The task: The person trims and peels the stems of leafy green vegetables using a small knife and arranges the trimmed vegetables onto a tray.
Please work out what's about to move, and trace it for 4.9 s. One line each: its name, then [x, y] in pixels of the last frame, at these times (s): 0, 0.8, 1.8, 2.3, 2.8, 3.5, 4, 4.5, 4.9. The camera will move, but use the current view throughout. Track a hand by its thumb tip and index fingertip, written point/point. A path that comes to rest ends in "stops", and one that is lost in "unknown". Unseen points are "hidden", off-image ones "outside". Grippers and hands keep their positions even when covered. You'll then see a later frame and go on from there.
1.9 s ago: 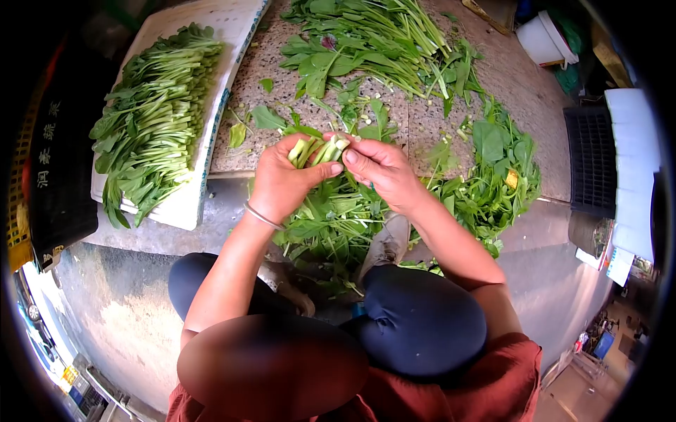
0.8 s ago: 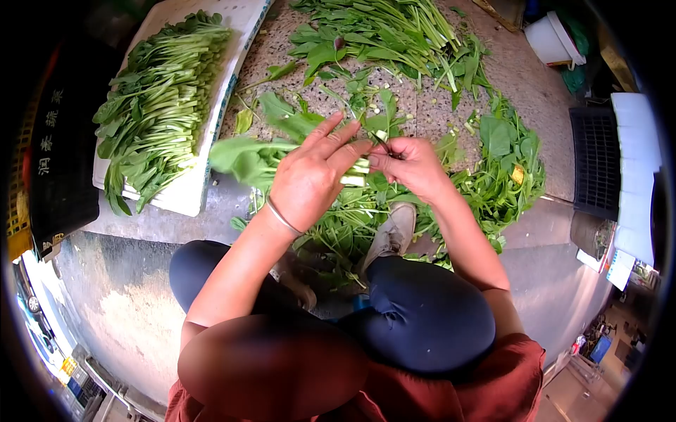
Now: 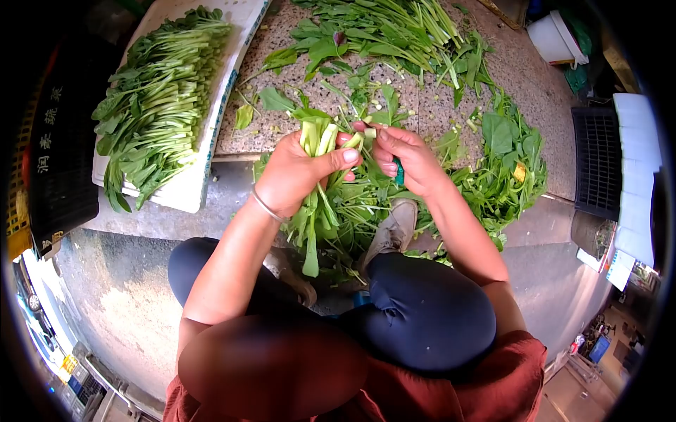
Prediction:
bunch of leafy green stalks: [316, 179] [322, 164] [310, 161] [320, 178] [325, 156] [302, 137] [301, 140] [316, 148] [272, 154]
small green-handled knife: [396, 167] hidden [392, 121] [386, 163] [391, 169] [387, 79] [397, 75] [417, 88] [392, 110]
leafy green stalk: hidden [389, 53] [344, 80] [352, 140] [348, 143] hidden hidden hidden hidden
leafy green stalk: hidden hidden hidden hidden hidden hidden [336, 52] [345, 78] [315, 81]
left hand: [355, 150]/[351, 137] [357, 152]/[349, 140] [337, 150]/[337, 136] [350, 151]/[341, 142] [342, 156]/[332, 140] [317, 129]/[310, 116] [325, 136]/[315, 122] [333, 151]/[321, 134] [329, 144]/[335, 123]
right hand: [380, 132]/[357, 128] [424, 86]/[429, 84] [379, 120]/[383, 118] [380, 136]/[354, 134] [368, 140]/[348, 135] [372, 81]/[381, 63] [385, 82]/[389, 69] [395, 106]/[403, 107] [367, 116]/[371, 116]

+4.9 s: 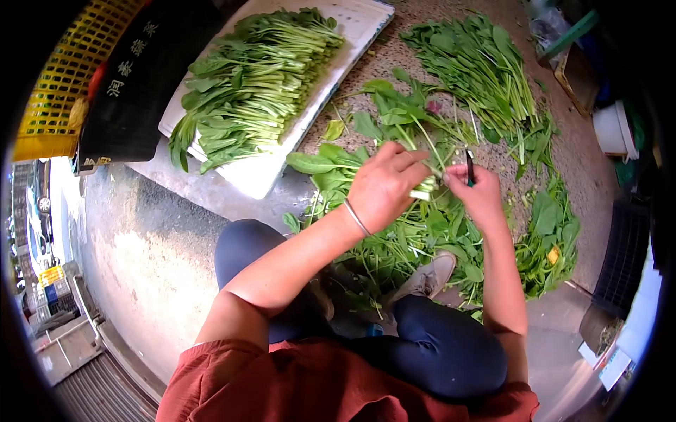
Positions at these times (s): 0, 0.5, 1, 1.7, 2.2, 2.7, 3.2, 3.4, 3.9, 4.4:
bunch of leafy green stalks: [364, 177] [391, 190] [399, 182] [394, 204] [402, 203] [394, 196] [388, 179] [388, 180] [404, 195] [399, 207]
small green-handled knife: [470, 172] [447, 210] [468, 140] [458, 219] [482, 181] [496, 157] [504, 141] [502, 150] [472, 197] [460, 222]
leafy green stalk: [414, 124] [431, 170] hidden hidden hidden hidden hidden hidden hidden hidden
left hand: [415, 186]/[427, 170] [419, 186]/[413, 172] [417, 185]/[407, 171] [430, 194]/[424, 180] [436, 188]/[431, 174] [425, 181]/[420, 161] [410, 177]/[406, 165] [410, 175]/[405, 161] [430, 195]/[424, 176] [437, 201]/[429, 187]
right hand: [449, 171]/[451, 172] [443, 180]/[425, 164] [460, 142]/[469, 135] [452, 194]/[434, 177] [469, 152]/[470, 142] [485, 137]/[490, 135] [497, 137]/[505, 135] [491, 149]/[495, 146] [464, 181]/[445, 181] [449, 189]/[433, 173]

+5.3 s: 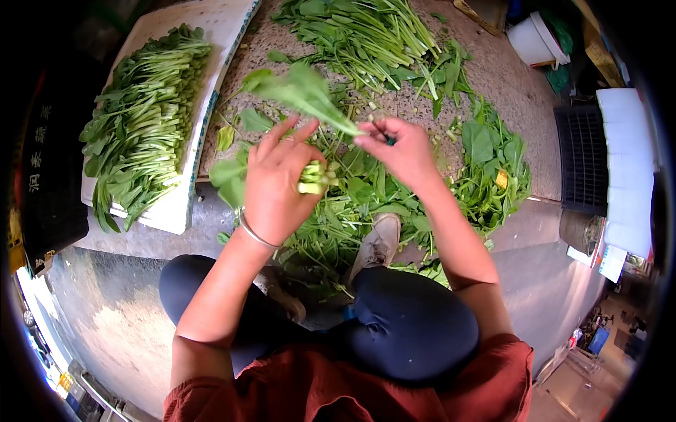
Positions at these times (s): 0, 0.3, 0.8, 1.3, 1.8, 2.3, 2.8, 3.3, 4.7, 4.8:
bunch of leafy green stalks: [301, 177] [294, 172] [290, 187] [299, 178] [303, 179] [297, 183] [297, 181] [302, 182] [291, 206] [294, 208]
small green-handled knife: [387, 138] [368, 151] [368, 175] [387, 76] [364, 161] [375, 86] [381, 128] [370, 177] [363, 156] [351, 153]
leafy green stalk: [308, 99] [331, 150] [325, 151] hidden hidden hidden hidden hidden hidden hidden
left hand: [319, 176]/[311, 158] [323, 173]/[308, 156] [319, 172]/[308, 151] [324, 178]/[315, 155] [331, 183]/[322, 161] [330, 171]/[318, 143] [320, 183]/[324, 155] [330, 185]/[323, 159] [314, 182]/[311, 156] [316, 183]/[313, 159]
right hand: [359, 143]/[364, 134] [358, 132]/[333, 136] [345, 151]/[319, 131] [379, 77]/[388, 70] [355, 143]/[330, 146] [362, 91]/[368, 86] [359, 126]/[363, 120] [350, 146]/[329, 133] [333, 163]/[329, 149] [330, 171]/[324, 154]

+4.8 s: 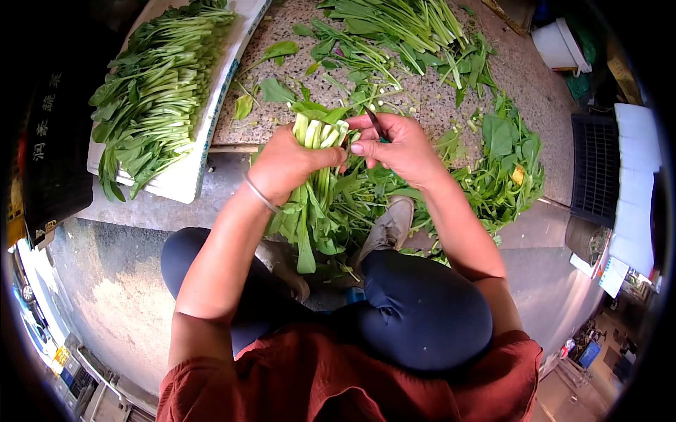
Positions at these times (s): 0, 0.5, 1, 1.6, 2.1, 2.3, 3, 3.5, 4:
bunch of leafy green stalks: [315, 179] [316, 177] [322, 149] [332, 156] [325, 176] [326, 181] [334, 184] [338, 164] [329, 183]
small green-handled knife: [378, 129] [383, 135] [423, 88] [432, 121] [393, 153] [396, 161] [395, 73] [438, 114] [395, 145]
thin leafy green stalk: hidden hidden [367, 105] [358, 125] hidden hidden hidden hidden hidden
left hand: [341, 156]/[338, 131] [343, 161]/[338, 137] [334, 156]/[325, 134] [342, 162]/[341, 135] [348, 165]/[344, 139] [353, 158]/[344, 135] [363, 170]/[367, 137] [357, 175]/[353, 153] [350, 157]/[349, 128]
right hand: [356, 145]/[350, 127] [356, 146]/[351, 129] [406, 88]/[410, 90] [409, 117]/[413, 112] [387, 127]/[358, 119] [380, 134]/[357, 115] [380, 76]/[388, 75] [415, 108]/[417, 107] [388, 117]/[368, 127]

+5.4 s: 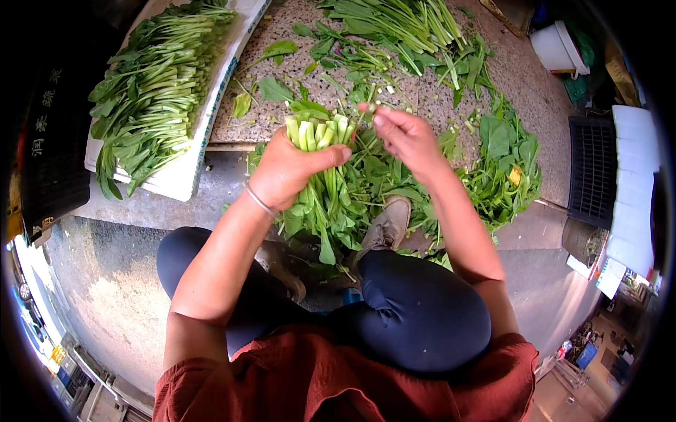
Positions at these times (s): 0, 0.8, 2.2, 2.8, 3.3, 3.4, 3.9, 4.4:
bunch of leafy green stalks: [319, 181] [319, 179] [328, 169] [332, 158] [319, 175] [319, 175] [318, 177] [325, 180]
small green-handled knife: hidden [393, 126] [405, 118] [389, 132] [383, 149] [386, 157] [401, 135] [414, 117]
leafy green stalk: hidden hidden [351, 97] [324, 118] [355, 117] hidden hidden hidden
right hand: [373, 123]/[363, 113] [365, 139]/[369, 136] [383, 123]/[384, 123] [364, 143]/[364, 135] [375, 126]/[354, 133] [368, 127]/[349, 122] [370, 118]/[364, 111] [389, 104]/[390, 111]

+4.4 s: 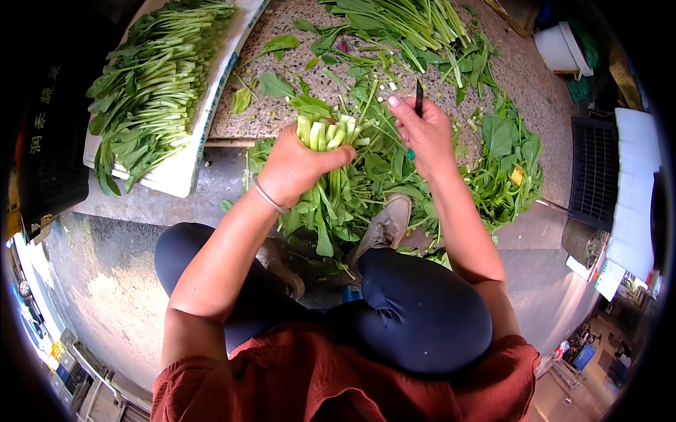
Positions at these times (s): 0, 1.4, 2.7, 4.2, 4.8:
bunch of leafy green stalks: [325, 177] [311, 158] [319, 166] [331, 182] [331, 210]
small green-handled knife: [417, 114] [418, 98] [400, 137] [401, 131] [413, 167]
left hand: [345, 153]/[343, 128] [339, 143]/[327, 120] [348, 146]/[343, 123] [361, 172]/[356, 141] [372, 204]/[360, 160]
right hand: [392, 101]/[392, 108] [393, 92]/[396, 89] [398, 109]/[370, 107] [372, 146]/[378, 143] [380, 173]/[379, 149]

